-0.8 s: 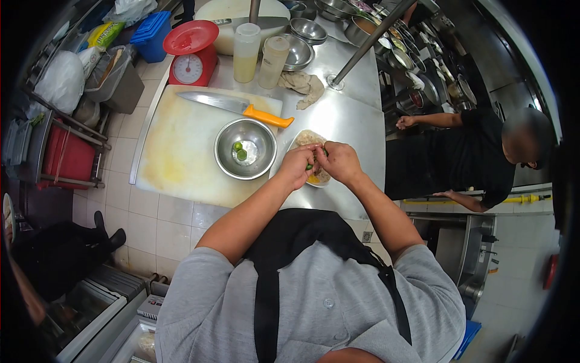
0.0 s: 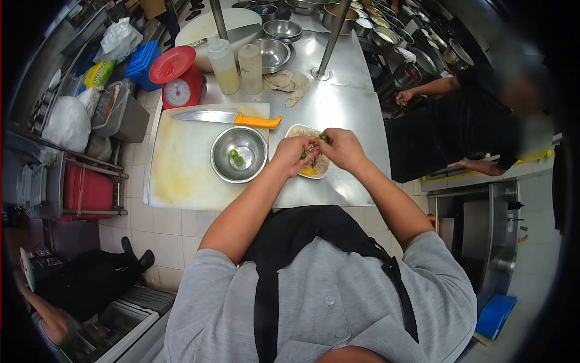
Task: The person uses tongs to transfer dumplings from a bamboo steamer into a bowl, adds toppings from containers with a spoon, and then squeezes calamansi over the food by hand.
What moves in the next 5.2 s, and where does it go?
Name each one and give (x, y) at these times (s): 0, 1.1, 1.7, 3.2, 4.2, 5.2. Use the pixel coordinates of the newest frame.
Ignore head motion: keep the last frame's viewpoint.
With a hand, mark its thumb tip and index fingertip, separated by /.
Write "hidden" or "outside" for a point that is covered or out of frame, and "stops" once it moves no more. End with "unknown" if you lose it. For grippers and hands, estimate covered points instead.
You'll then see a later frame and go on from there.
green calamansi half: (324, 138) (340, 143) (337, 135) (325, 132) hidden (329, 117)
green calamansi pieces: (304, 155) hidden hidden (305, 157) (299, 151) (303, 135)
left hand: (309, 140)/(315, 138) (328, 138)/(331, 141) (316, 132)/(315, 132) (312, 148)/(317, 136) (304, 140)/(308, 128) (317, 129)/(320, 122)
right hand: (320, 142)/(326, 141) (337, 147)/(340, 144) (338, 137)/(345, 133) (326, 136)/(323, 129) (305, 132)/(314, 140) (330, 118)/(335, 123)

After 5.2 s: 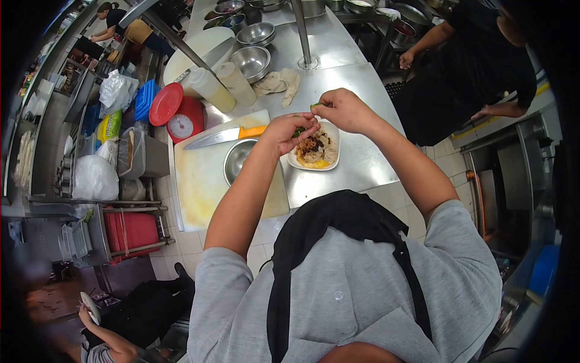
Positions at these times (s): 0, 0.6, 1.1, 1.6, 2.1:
green calamansi half: (314, 107) (333, 124) (337, 124) (332, 137) (325, 135)
green calamansi pieces: (298, 132) (317, 117) (324, 116) (303, 123) (298, 123)
left hand: (309, 122)/(311, 114) (326, 129)/(325, 124) (325, 129)/(325, 126) (314, 132)/(313, 127) (311, 128)/(308, 124)
right hand: (315, 108)/(323, 111) (338, 129)/(340, 126) (342, 131)/(343, 128) (346, 133)/(342, 133) (335, 134)/(333, 131)

